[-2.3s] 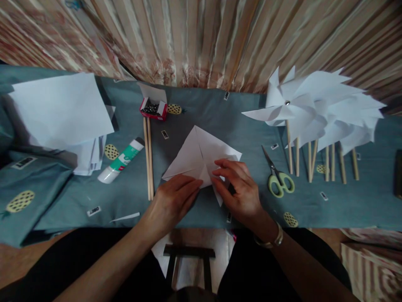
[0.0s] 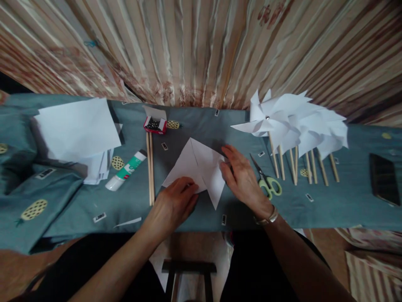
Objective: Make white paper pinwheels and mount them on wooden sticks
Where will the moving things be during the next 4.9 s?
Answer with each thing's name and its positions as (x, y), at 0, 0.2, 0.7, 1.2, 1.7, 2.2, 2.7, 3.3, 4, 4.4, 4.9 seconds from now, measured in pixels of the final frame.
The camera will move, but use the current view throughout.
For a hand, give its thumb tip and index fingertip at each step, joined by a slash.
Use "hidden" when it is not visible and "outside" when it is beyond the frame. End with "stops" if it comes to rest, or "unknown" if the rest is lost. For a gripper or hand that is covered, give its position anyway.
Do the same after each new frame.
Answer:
white paper square with diagonal cuts (unmounted pinwheel): (199, 170) (202, 172) (206, 178) (205, 175) (209, 180) (207, 178) stops
left hand: (195, 193)/(199, 190) (194, 192)/(198, 188) (210, 207)/(209, 202) (209, 210)/(208, 211) (207, 215)/(208, 217) (208, 219)/(218, 207) (209, 218)/(215, 209) stops
right hand: (223, 165)/(219, 149) (226, 165)/(224, 153) (234, 192)/(232, 180) (242, 193)/(229, 184) (224, 193)/(220, 194) (216, 188)/(213, 190) (216, 187)/(213, 190) (215, 186)/(214, 188) (216, 187)/(211, 189) (215, 191)/(207, 187) (214, 192)/(203, 185)

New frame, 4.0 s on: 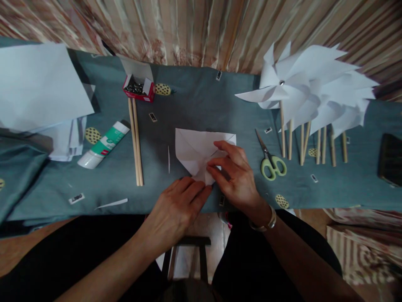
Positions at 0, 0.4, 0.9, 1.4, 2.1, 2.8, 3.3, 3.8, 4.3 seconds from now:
white paper square with diagonal cuts (unmounted pinwheel): (202, 155) (201, 155) (201, 155) (207, 157) (209, 166) (204, 165) (200, 162) stops
left hand: (204, 199)/(211, 190) (204, 199)/(210, 189) (204, 197)/(210, 191) (202, 198)/(211, 189) (171, 167)/(183, 157) (202, 200)/(206, 195) (198, 198)/(203, 194) (197, 201)/(205, 191) (197, 201)/(205, 192)
right hand: (213, 166)/(207, 168) (212, 170)/(203, 166) (210, 171)/(197, 164) (228, 155)/(219, 141) (238, 169)/(235, 156) (233, 182)/(221, 180) (218, 181)/(217, 181) (208, 173)/(205, 175) (208, 172)/(205, 173)

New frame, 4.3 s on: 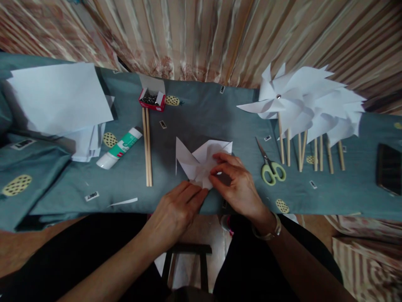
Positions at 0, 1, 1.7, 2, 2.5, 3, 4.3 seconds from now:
right hand: (213, 175)/(209, 176) (211, 174)/(208, 174) (211, 174)/(208, 175) (211, 174)/(207, 176) (210, 174)/(205, 175) (210, 175)/(203, 175) (225, 162)/(211, 157)

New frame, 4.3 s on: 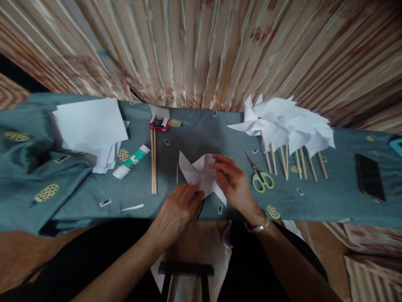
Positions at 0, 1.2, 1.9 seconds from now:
left hand: (201, 201)/(204, 197) (203, 205)/(203, 205) (200, 204)/(201, 207)
right hand: (218, 172)/(207, 168) (227, 185)/(214, 173) (216, 187)/(214, 186)

